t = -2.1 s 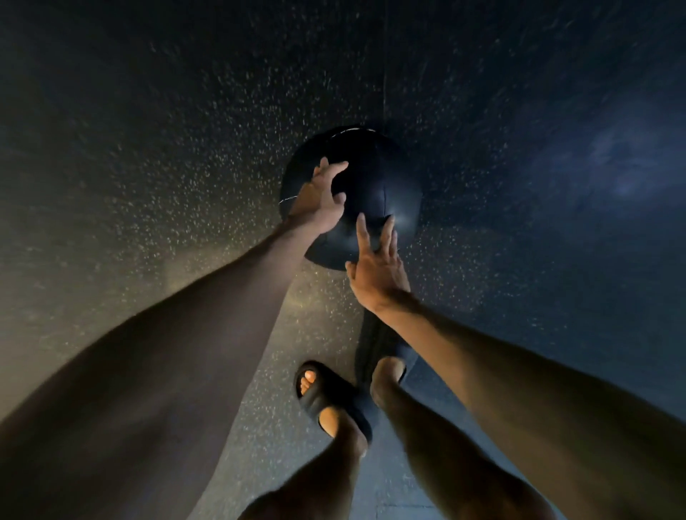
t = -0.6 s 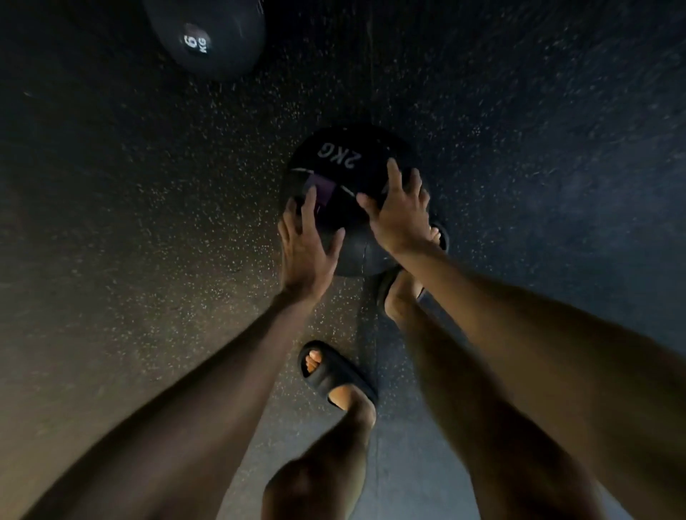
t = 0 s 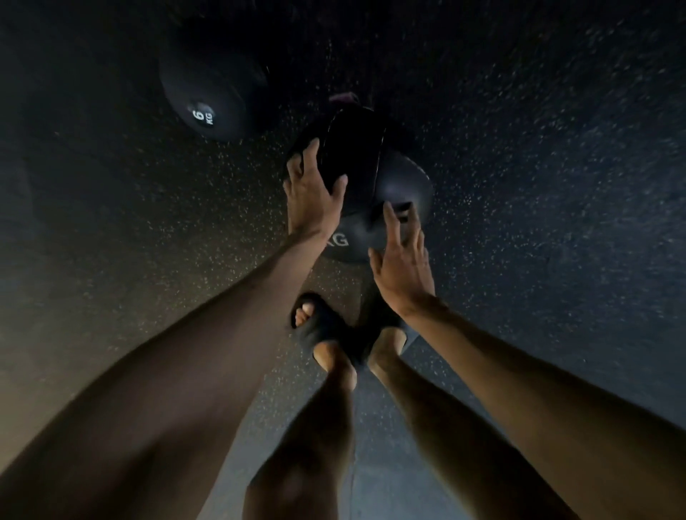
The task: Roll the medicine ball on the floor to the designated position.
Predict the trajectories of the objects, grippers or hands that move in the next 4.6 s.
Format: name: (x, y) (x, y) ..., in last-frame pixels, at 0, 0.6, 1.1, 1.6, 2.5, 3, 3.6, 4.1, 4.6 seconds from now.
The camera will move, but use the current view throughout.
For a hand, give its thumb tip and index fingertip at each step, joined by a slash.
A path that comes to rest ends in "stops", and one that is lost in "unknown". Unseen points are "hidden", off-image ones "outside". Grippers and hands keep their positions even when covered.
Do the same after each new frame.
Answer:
black 2KG medicine ball with purple tab: (360, 183) (367, 108) (370, 64) outside outside outside outside outside outside
left hand: (344, 177)/(313, 141) (365, 130)/(333, 66) (322, 8)/outside outside outside outside outside outside outside
right hand: (373, 248)/(392, 204) (402, 61)/(421, 31) (369, 36)/outside outside outside outside outside outside outside

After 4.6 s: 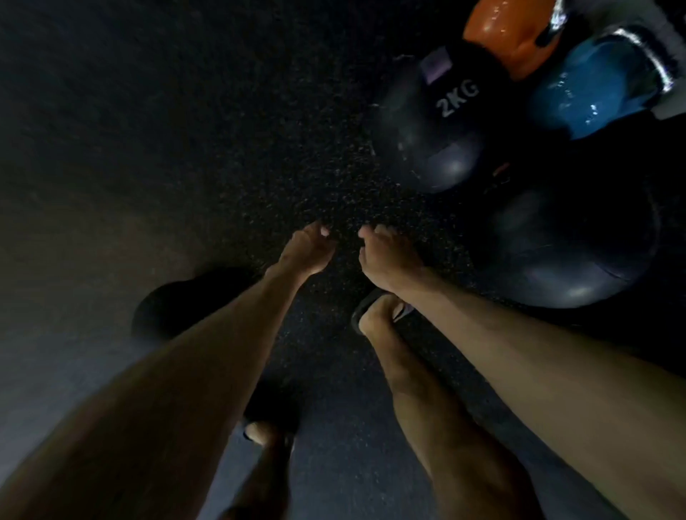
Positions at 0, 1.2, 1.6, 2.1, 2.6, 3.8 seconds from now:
small black 6KG slam ball: (177, 316) (175, 318) (184, 291) (197, 261) (212, 226) (261, 134)
left hand: (327, 241)/(326, 237) (135, 364)/(135, 348) (139, 312)/(130, 293) (148, 262)/(149, 241) (193, 227)/(169, 187) (258, 86)/(249, 78)
right hand: (362, 249)/(363, 232) (164, 346)/(159, 306) (179, 296)/(196, 270) (184, 267)/(197, 231) (211, 211)/(235, 200) (234, 136)/(276, 133)

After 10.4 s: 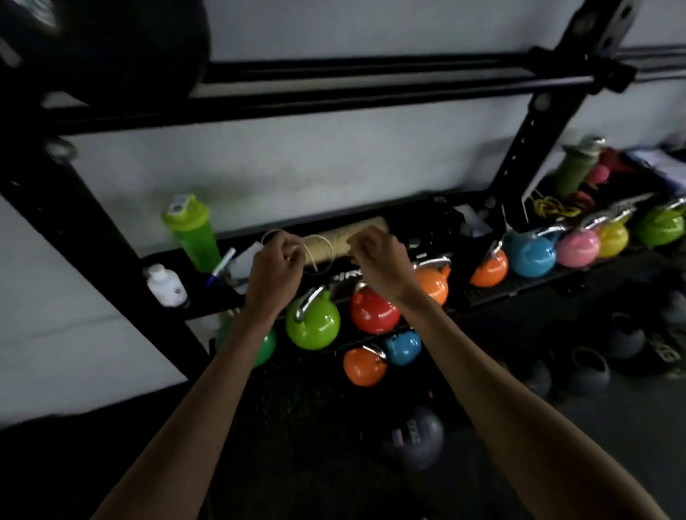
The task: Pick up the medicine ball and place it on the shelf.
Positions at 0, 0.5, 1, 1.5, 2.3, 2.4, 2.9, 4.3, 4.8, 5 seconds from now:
black 2KG medicine ball with purple tab: (413, 437) (413, 437) (413, 437) (407, 427) (410, 423) (416, 413) (454, 392) hidden hidden hidden
left hand: (299, 249)/(301, 247) (428, 390)/(426, 397) (417, 435)/(417, 443) (374, 430)/(371, 444) (371, 414)/(384, 423) (377, 403)/(394, 413) (381, 385)/(414, 389) unknown
right hand: (354, 243)/(350, 251) (464, 385)/(462, 395) (448, 433)/(447, 438) (441, 416)/(440, 426) (456, 413)/(451, 418) (466, 405)/(461, 411) (541, 372)/(519, 371) unknown

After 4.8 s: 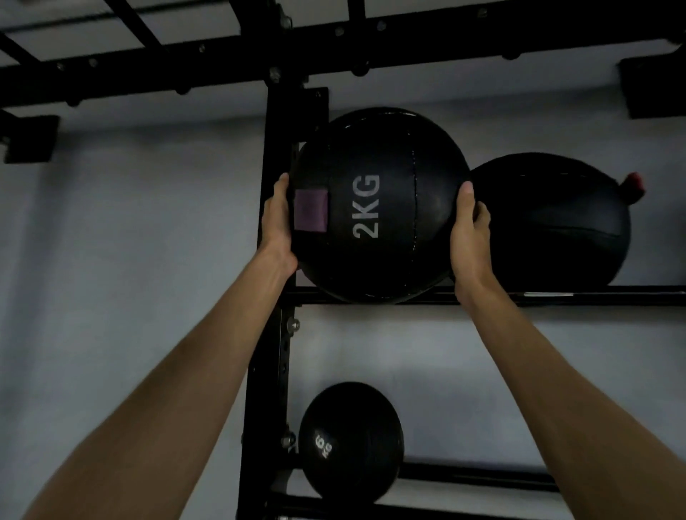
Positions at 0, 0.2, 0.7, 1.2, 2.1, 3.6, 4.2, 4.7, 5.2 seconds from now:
black 2KG medicine ball with purple tab: (381, 205) (374, 205) (369, 225) (368, 238) hidden hidden hidden hidden hidden
left hand: (298, 173)/(311, 187) (301, 183)/(311, 193) (314, 205)/(309, 205) (341, 252)/(327, 229) outside unknown
right hand: (468, 187)/(476, 195) (446, 192)/(459, 194) (421, 205)/(428, 200) (401, 251)/(416, 232) outside unknown

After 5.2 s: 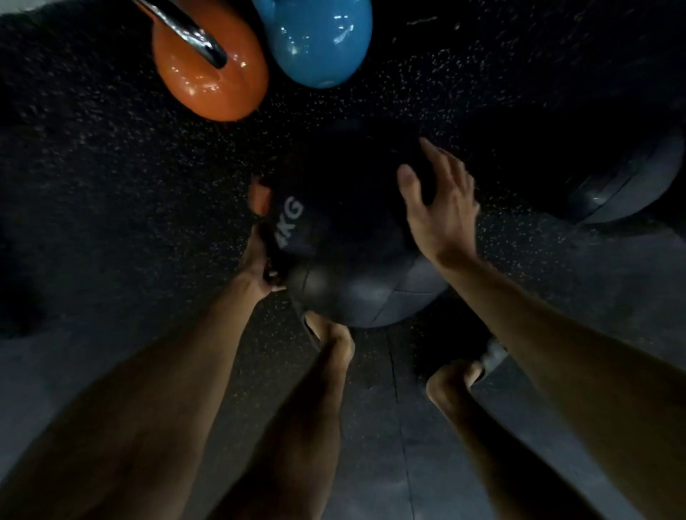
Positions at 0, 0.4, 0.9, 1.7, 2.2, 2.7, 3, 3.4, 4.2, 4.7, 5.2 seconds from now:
black 4KG medicine ball with orange tab: (367, 223) (409, 223) (392, 223) hidden hidden hidden hidden hidden hidden hidden hidden
left hand: (275, 210)/(306, 227) (320, 201)/(342, 218) (284, 200)/(324, 215) unknown
right hand: (408, 169)/(428, 142) (525, 188)/(515, 186) (539, 185)/(512, 183) unknown

